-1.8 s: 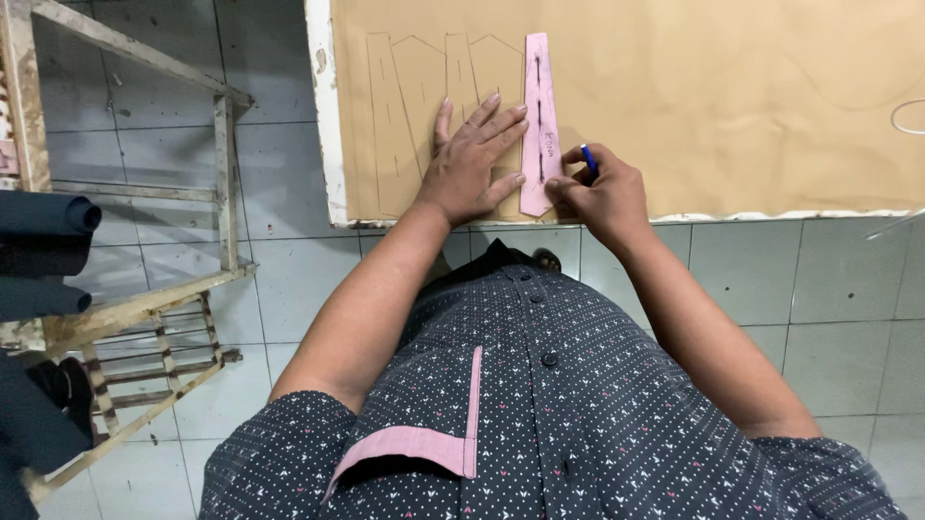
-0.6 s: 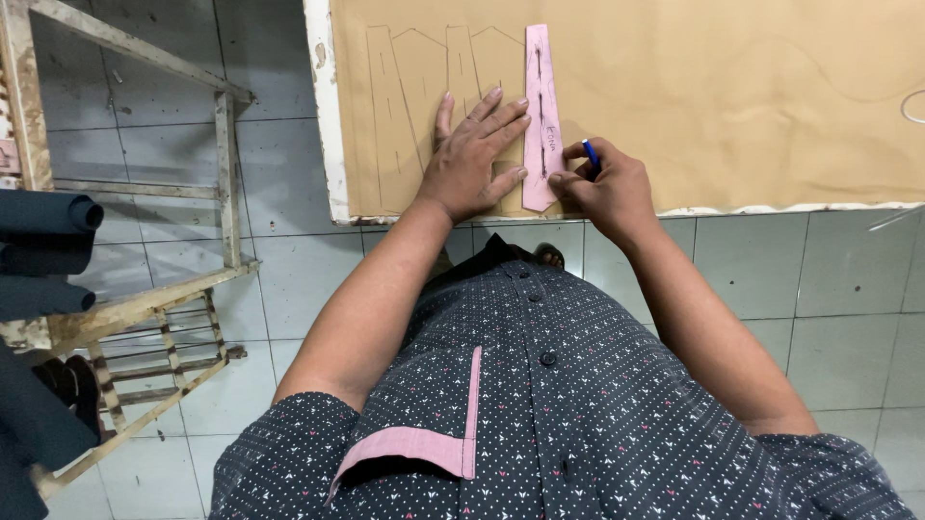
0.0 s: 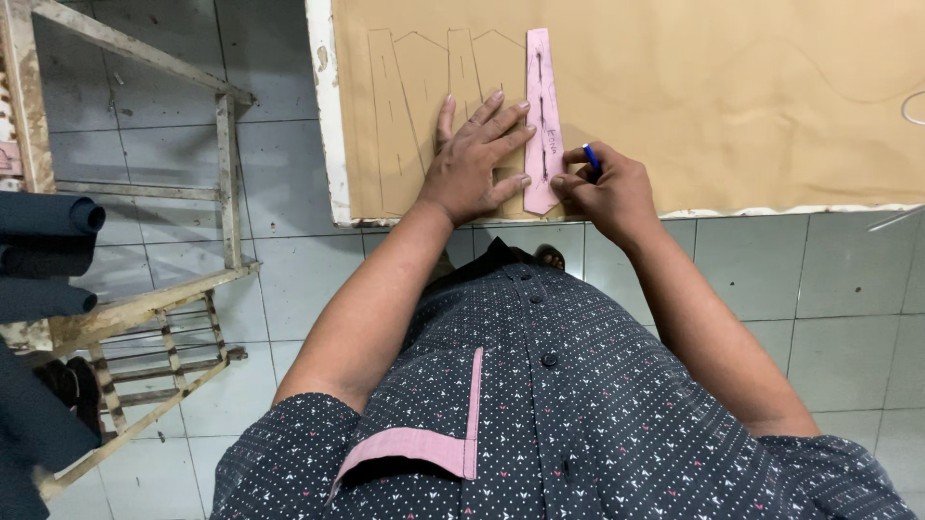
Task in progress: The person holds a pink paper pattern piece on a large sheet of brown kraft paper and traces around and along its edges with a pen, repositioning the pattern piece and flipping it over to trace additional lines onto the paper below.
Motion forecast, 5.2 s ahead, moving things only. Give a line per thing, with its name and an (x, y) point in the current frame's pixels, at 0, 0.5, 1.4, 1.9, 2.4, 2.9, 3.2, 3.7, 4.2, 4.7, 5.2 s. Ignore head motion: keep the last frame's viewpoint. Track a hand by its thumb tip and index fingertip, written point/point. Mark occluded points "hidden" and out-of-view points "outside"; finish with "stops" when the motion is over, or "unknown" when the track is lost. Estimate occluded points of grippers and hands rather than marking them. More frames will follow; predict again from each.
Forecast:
pink paper pattern piece: (543, 124) (539, 136) (505, 169) stops
blue pen: (593, 160) (589, 165) (520, 112) (496, 79) (511, 103) (557, 257) (561, 251) (542, 260) (551, 224) (532, 184) (527, 155)
left hand: (527, 182)/(531, 132) (522, 193)/(525, 143) (506, 217)/(520, 187) (490, 234)/(499, 202) (480, 243)/(492, 208) (486, 244)/(492, 199) (492, 230)/(502, 173) (494, 207)/(500, 176) (496, 198)/(497, 173) (491, 205)/(490, 178) (481, 215)/(485, 186)
right hand: (557, 180)/(566, 165) (556, 185)/(568, 171) (491, 119)/(510, 114) (464, 75)/(480, 76) (483, 96)/(498, 96) (536, 253)/(548, 249) (541, 247)/(554, 243) (522, 262)/(533, 257) (532, 221)/(542, 216) (508, 186)/(523, 184) (505, 155)/(517, 151)

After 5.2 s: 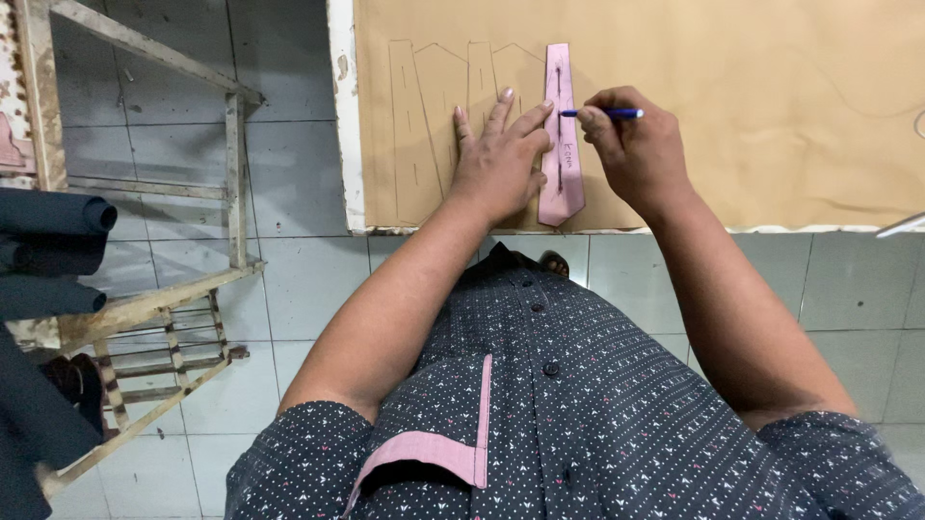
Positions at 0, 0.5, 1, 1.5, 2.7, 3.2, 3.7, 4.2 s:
pink paper pattern piece: (561, 137) (561, 137) (561, 137) (550, 143) (603, 121) (608, 119) (610, 119) (617, 116)
blue pen: (604, 113) (600, 93) (589, 92) (605, 163) (654, 135) stops
left hand: (539, 182)/(545, 151) (534, 185)/(540, 154) (531, 186)/(541, 154) (532, 189)/(532, 160) (592, 177)/(593, 110) (601, 173)/(594, 103) (603, 173)/(596, 104) (607, 172)/(607, 113)
right hand: (581, 111)/(591, 108) (580, 91)/(588, 84) (563, 87)/(578, 85) (574, 166)/(572, 167) (613, 146)/(627, 136) (617, 146)/(633, 129) (623, 147)/(631, 128) (626, 144)/(639, 128)

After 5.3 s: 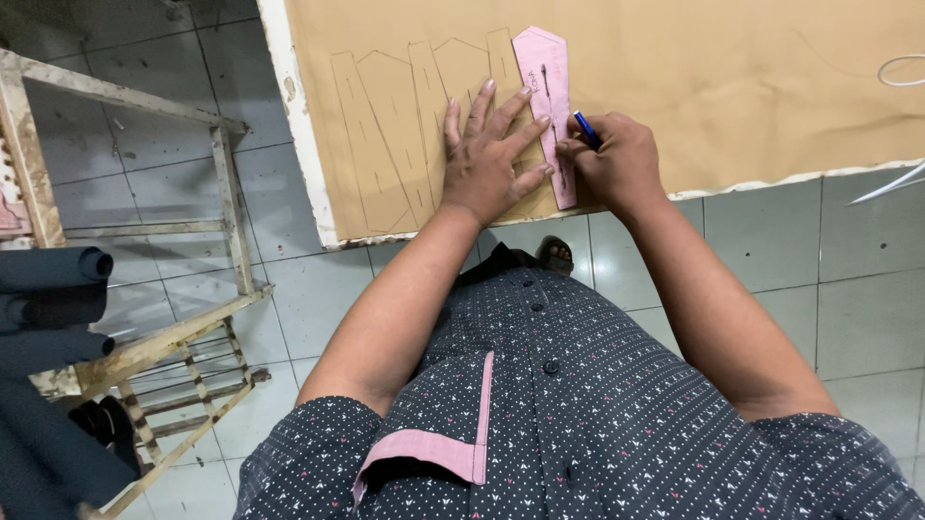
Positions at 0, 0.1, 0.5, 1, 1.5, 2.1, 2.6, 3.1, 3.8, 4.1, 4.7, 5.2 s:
blue pen: (587, 130) (586, 130) (579, 93) (547, 79) (541, 8) (606, 26) (613, 198) (608, 219) (599, 175) (595, 186) (589, 147) (585, 97)
left hand: (550, 172)/(547, 123) (551, 170)/(549, 120) (568, 177)/(560, 134) (567, 175)/(561, 160) (553, 178)/(557, 165) (551, 180)/(558, 160) (549, 180)/(554, 157) (547, 181)/(551, 138) (540, 163)/(546, 148) (541, 165)/(544, 150) (542, 171)/(532, 151) (542, 173)/(533, 122)
right hand: (563, 142)/(573, 125) (562, 145)/(573, 127) (554, 101)/(571, 97) (523, 89)/(544, 87) (511, 2)/(530, 8) (584, 17)/(594, 19) (598, 195)/(605, 192) (591, 219)/(599, 214) (580, 171)/(589, 166) (579, 183)/(587, 178) (571, 148)/(580, 139) (572, 98)/(580, 88)

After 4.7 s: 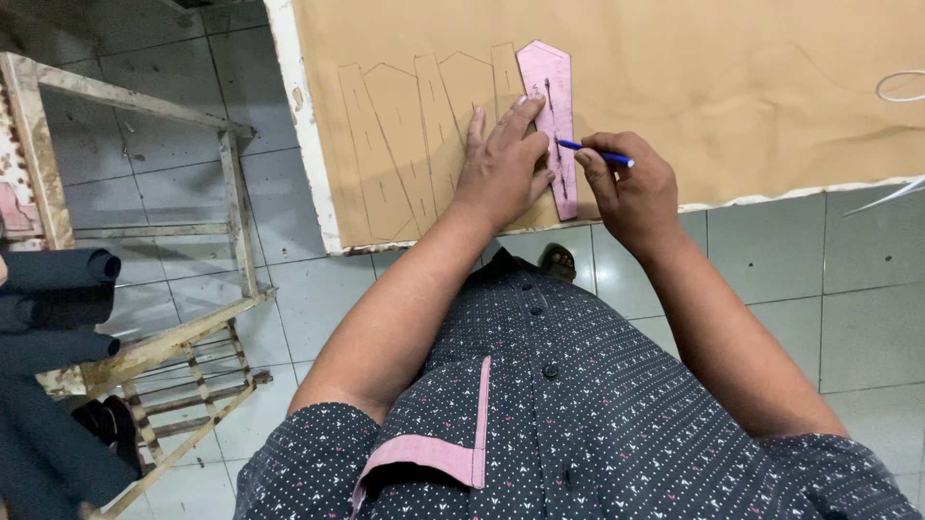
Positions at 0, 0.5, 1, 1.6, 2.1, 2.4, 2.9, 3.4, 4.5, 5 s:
pink paper pattern piece: (555, 129) (555, 129) (555, 129) (557, 142) (631, 89) (598, 119) (598, 118) (601, 114) stops
blue pen: (597, 153) (594, 103) (584, 113) (573, 47) (671, 129) (643, 151) stops
left hand: (549, 176)/(539, 157) (549, 179)/(541, 127) (547, 181)/(540, 122) (542, 187)/(537, 122) (528, 168)/(518, 112) (542, 165)/(527, 106) (576, 164)/(578, 109) (580, 164)/(580, 107) (582, 165)/(587, 111) (582, 165)/(586, 112)
right hand: (579, 153)/(588, 145) (580, 104)/(589, 94) (559, 108)/(569, 103) (546, 63)/(552, 51) (638, 141)/(657, 114) (614, 170)/(624, 164) (613, 166)/(620, 164) (616, 162)/(623, 162) (625, 163)/(623, 138) (623, 165)/(623, 140)

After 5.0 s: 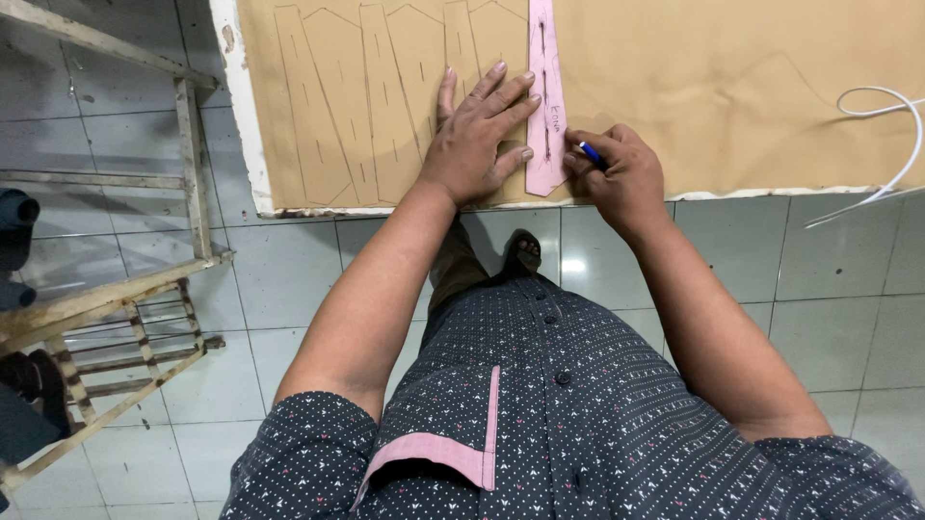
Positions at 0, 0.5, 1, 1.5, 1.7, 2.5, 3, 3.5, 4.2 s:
pink paper pattern piece: (545, 98) (547, 94) (553, 80) stops
blue pen: (593, 155) (596, 143) (559, 88) (561, 34) outside outside (627, 159) (606, 193) (604, 165)
left hand: (528, 157)/(536, 101) (531, 152)/(536, 99) (569, 173)/(550, 130) (559, 155)/(552, 129) (543, 158)/(555, 138) (540, 162)/(551, 134) (540, 170)/(540, 90) (536, 165)/(546, 96) (534, 144)/(537, 111)
right hand: (570, 160)/(571, 134) (576, 154)/(574, 134) (534, 93)/(554, 94) (538, 41)/(553, 37) outside outside (611, 154)/(619, 152) (588, 190)/(594, 186) (582, 166)/(589, 157)

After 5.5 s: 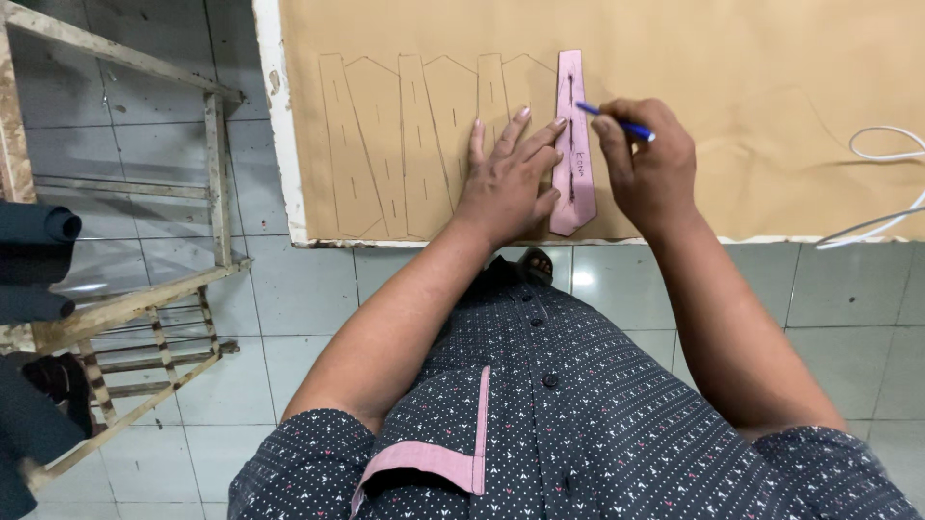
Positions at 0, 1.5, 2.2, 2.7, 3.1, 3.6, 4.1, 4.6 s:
pink paper pattern piece: (572, 144) (565, 119) (590, 131) (582, 137) stops
blue pen: (617, 121) (616, 120) (633, 112) (619, 124) (621, 122) (618, 124) (619, 121) (648, 64)
left hand: (552, 196)/(554, 161) (536, 184)/(531, 119) (569, 177)/(566, 114) (570, 189)/(566, 126) (571, 188)/(567, 127) (572, 187)/(566, 126) (571, 189)/(572, 139) (572, 188)/(572, 140)
right hand: (600, 118)/(609, 111) (587, 124)/(581, 123) (594, 143)/(616, 129) (586, 151)/(607, 146) (587, 150)/(607, 147) (584, 148)/(605, 147) (584, 147)/(608, 145) (645, 37)/(641, 57)

